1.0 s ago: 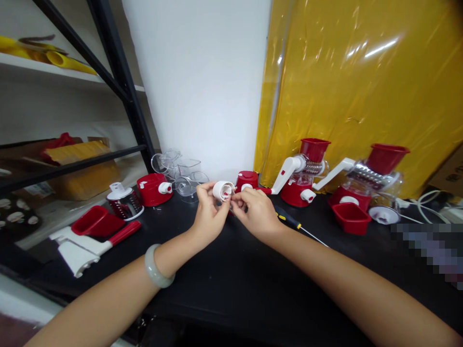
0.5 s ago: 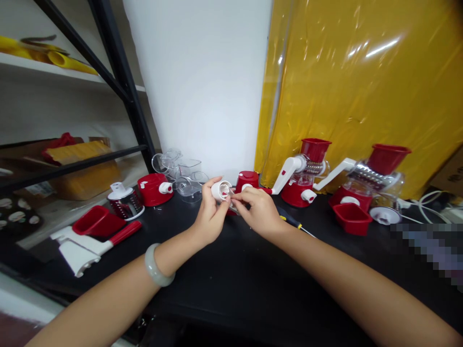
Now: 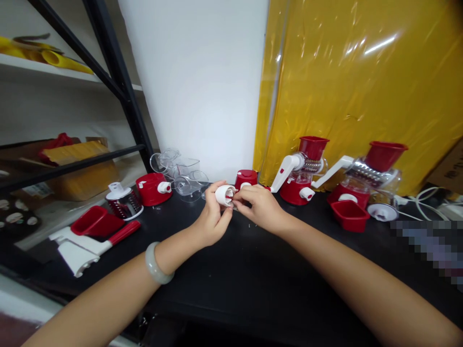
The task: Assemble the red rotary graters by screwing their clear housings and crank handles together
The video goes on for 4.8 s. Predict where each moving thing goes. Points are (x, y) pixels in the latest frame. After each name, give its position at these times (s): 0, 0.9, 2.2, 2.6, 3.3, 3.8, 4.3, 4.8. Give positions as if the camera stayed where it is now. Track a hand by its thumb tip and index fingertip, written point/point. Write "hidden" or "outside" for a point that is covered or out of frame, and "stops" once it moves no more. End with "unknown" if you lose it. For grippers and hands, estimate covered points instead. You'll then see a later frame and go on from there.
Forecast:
white crank handle with red grip: (224, 197) (224, 194) (226, 195) (226, 197) (227, 211) (227, 214) (223, 218) (223, 223)
left hand: (230, 208)/(224, 184) (230, 202)/(222, 181) (237, 208)/(218, 167) (224, 186)/(228, 180) (234, 198)/(241, 194) (237, 199)/(241, 199) (237, 198)/(238, 203) (239, 205)/(239, 211)
right hand: (234, 202)/(234, 206) (231, 206)/(232, 201) (235, 200)/(231, 204) (240, 190)/(232, 187) (236, 202)/(227, 188) (236, 202)/(229, 191) (232, 209)/(235, 210) (231, 212)/(234, 211)

